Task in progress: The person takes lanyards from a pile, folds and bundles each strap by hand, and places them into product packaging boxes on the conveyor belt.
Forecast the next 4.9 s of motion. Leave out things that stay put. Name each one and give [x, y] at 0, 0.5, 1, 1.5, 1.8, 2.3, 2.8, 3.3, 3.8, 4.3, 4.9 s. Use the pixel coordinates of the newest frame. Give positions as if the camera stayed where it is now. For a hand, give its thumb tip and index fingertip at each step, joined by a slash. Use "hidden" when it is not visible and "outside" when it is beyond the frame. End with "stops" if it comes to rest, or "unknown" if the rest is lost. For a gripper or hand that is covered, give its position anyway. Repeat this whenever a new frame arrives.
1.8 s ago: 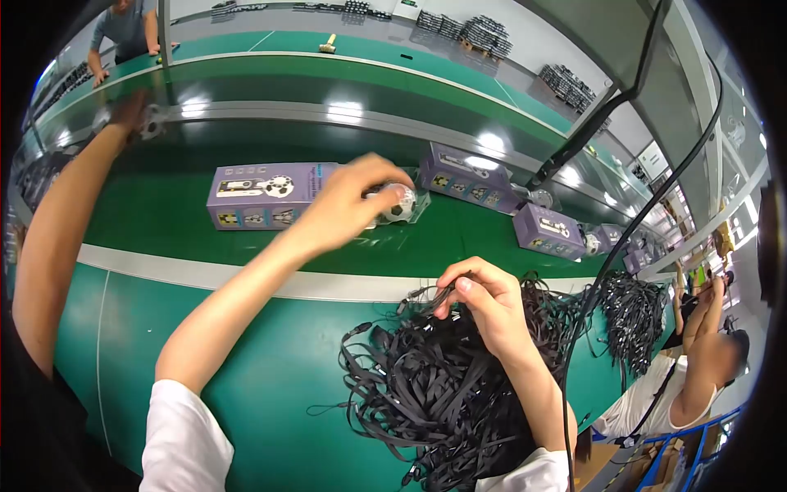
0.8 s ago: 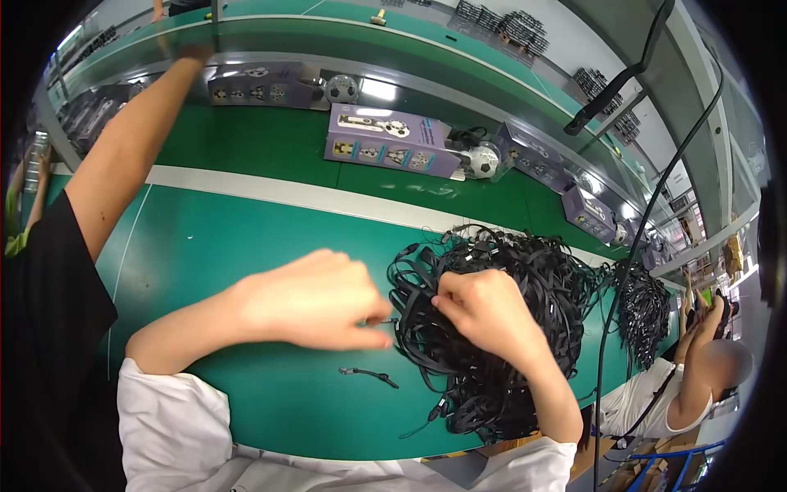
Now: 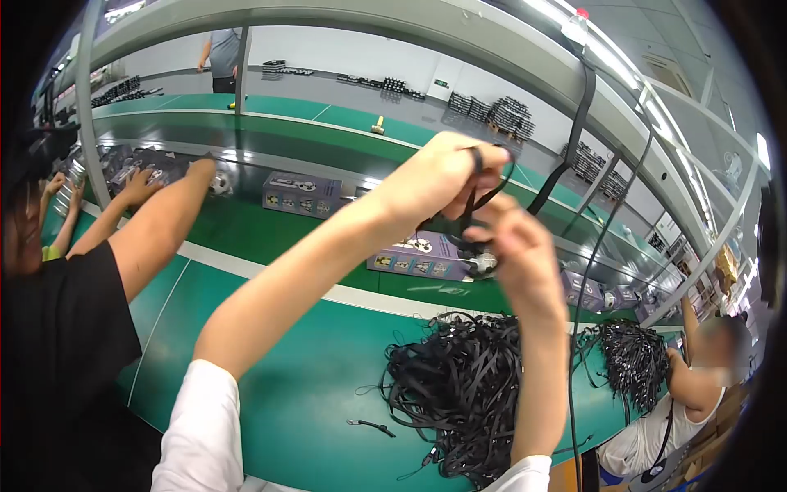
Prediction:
black lanyard: [480, 197] [417, 225] [431, 230] [396, 222] [389, 215] [381, 250] [483, 267] stops
black lanyard: hidden hidden hidden hidden hidden [446, 311] [516, 203] [469, 246] [483, 186] [414, 175] [388, 199]
left hand: [508, 149]/[470, 185] [414, 177]/[418, 202] [438, 233]/[438, 237] [389, 202]/[413, 200] [396, 204]/[394, 210] [385, 254]/[385, 235] [488, 276]/[477, 300] [410, 177]/[417, 175] [438, 198]/[433, 225] [392, 136]/[413, 153] [387, 188]/[382, 191]
right hand: [500, 233]/[496, 244] [435, 253]/[437, 266] [422, 204]/[425, 215] [390, 224]/[398, 225] [395, 268]/[386, 245] [452, 312]/[453, 309] [580, 152]/[564, 147] [503, 261]/[503, 259] [553, 162]/[543, 161] [433, 219]/[425, 212] [402, 201]/[397, 203]

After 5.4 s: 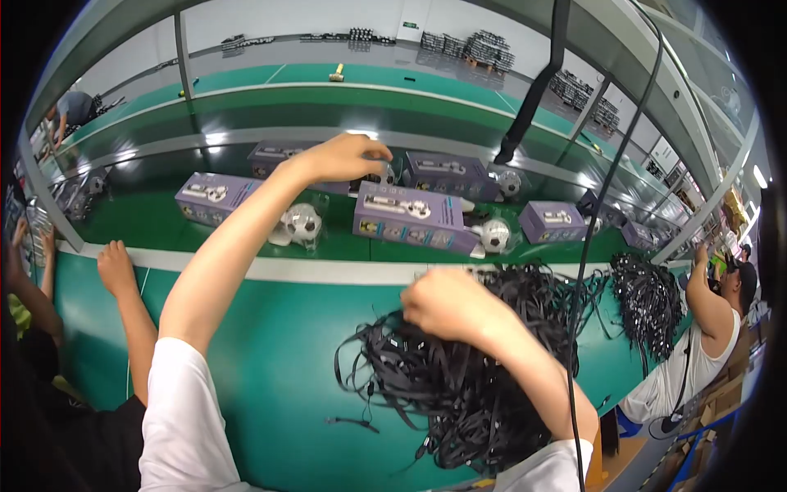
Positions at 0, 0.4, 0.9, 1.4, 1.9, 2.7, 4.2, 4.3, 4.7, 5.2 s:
black lanyard: [406, 317] [409, 296] [557, 85] [314, 84] [355, 81] [405, 210] hidden hidden hidden hidden
black lanyard: hidden hidden hidden hidden hidden [417, 304] hidden hidden [255, 153] [100, 144]
left hand: [379, 169]/[387, 158] [400, 249]/[413, 229] [474, 93]/[412, 168] [250, 67]/[305, 33] [323, 110]/[324, 135] [416, 197]/[414, 191] unknown
right hand: [411, 313]/[417, 304] [423, 287]/[426, 279] unknown

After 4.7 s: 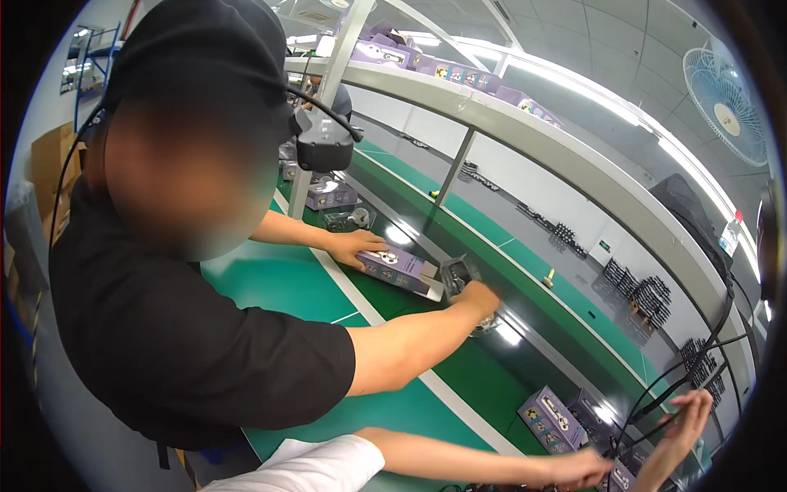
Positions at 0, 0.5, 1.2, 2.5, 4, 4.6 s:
black lanyard: [639, 433] [603, 369] [630, 366] [541, 405] [579, 420] hidden
left hand: [612, 458]/[582, 475] [603, 346]/[606, 355] [569, 353]/[555, 368] [532, 402]/[546, 398] [566, 341]/[592, 319] [573, 347]/[571, 359]
right hand: [692, 401]/[686, 397] [612, 408]/[604, 407] [674, 346]/[666, 344] [554, 413]/[554, 406] [599, 386]/[584, 401] [595, 385]/[580, 389]

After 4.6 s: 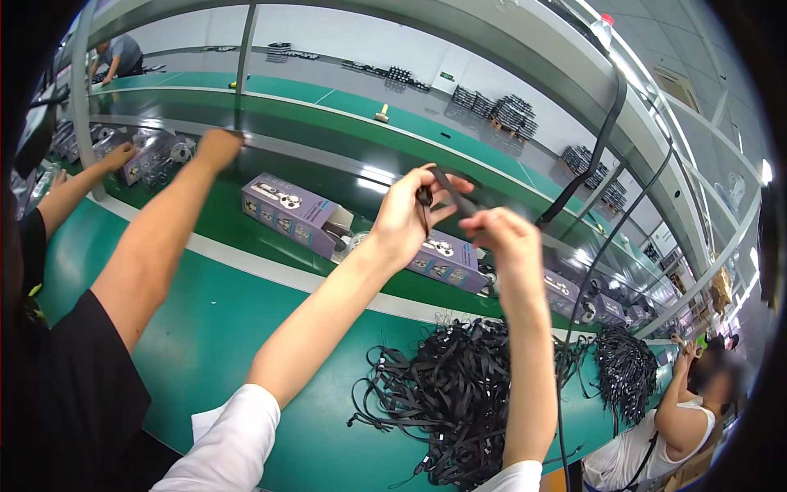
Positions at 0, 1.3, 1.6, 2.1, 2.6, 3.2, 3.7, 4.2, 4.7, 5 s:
black lanyard: [440, 194] [379, 248] [379, 262] [379, 262] [379, 262] [379, 262] [379, 262] [379, 262] [472, 247] [482, 249]
black lanyard: hidden [407, 297] [484, 148] [313, 177] [310, 191] [369, 138] [339, 149] [360, 240] [373, 226] [372, 226]
left hand: [433, 174]/[437, 190] [369, 236]/[396, 213] [383, 214]/[418, 192] [320, 138]/[315, 153] [305, 145]/[326, 148] [349, 162]/[361, 170] [334, 151]/[338, 160] [341, 250]/[355, 233] [357, 238]/[366, 226] [358, 240]/[366, 228]
right hand: [486, 213]/[468, 223] [412, 269]/[416, 280] [533, 33]/[518, 38] [394, 105]/[394, 114] [333, 217]/[335, 220] [381, 128]/[380, 133] [417, 223]/[418, 221] [470, 276]/[515, 272] [505, 258]/[507, 254] [505, 264]/[507, 259]

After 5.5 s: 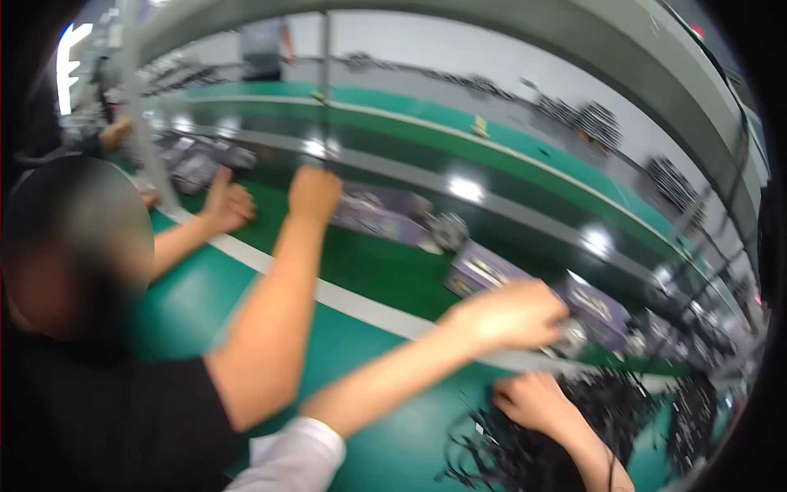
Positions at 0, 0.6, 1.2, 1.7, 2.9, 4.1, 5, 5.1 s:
black lanyard: [496, 396] [625, 268] [486, 229] [524, 229] [317, 168] [277, 144] [326, 247] [341, 255]
left hand: [550, 333]/[549, 318] [577, 276]/[555, 308] [438, 205]/[457, 200] [476, 286]/[445, 299] [294, 186]/[322, 141] [283, 157]/[289, 143] [319, 217]/[320, 236] [335, 239]/[330, 238]
right hand: [501, 397]/[505, 392] [661, 249]/[648, 251] [582, 246]/[584, 251] [635, 111]/[615, 68] [333, 162]/[340, 185] [277, 158]/[278, 160] [352, 214]/[320, 201] [367, 218]/[339, 204]

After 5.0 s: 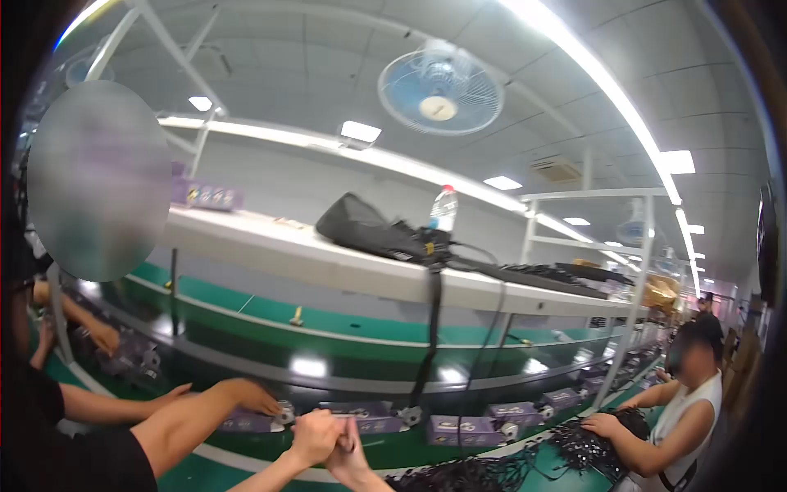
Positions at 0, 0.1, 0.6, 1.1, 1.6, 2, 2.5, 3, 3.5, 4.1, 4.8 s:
black lanyard: [341, 437] [350, 438] [404, 405] [427, 422] hidden hidden hidden hidden hidden hidden hidden
black lanyard: hidden hidden hidden hidden [309, 487] [256, 405] [334, 368] [311, 372] [298, 235] [287, 400] [263, 403]
left hand: [341, 422]/[334, 432] [354, 430]/[345, 431] [318, 454]/[316, 451] [317, 466]/[313, 467] outside [226, 385]/[223, 387] [308, 398]/[291, 420] [296, 344]/[294, 345] outside [301, 422]/[302, 384] [242, 386]/[251, 390]
right hand: [347, 416]/[318, 414] [351, 417]/[328, 413] [406, 376]/[403, 390] [407, 399]/[412, 401] [317, 475]/[318, 469] [306, 439]/[313, 457] [346, 316]/[343, 344] [309, 376]/[303, 389] [309, 222]/[304, 240] [288, 393]/[284, 392] [271, 409]/[271, 408]

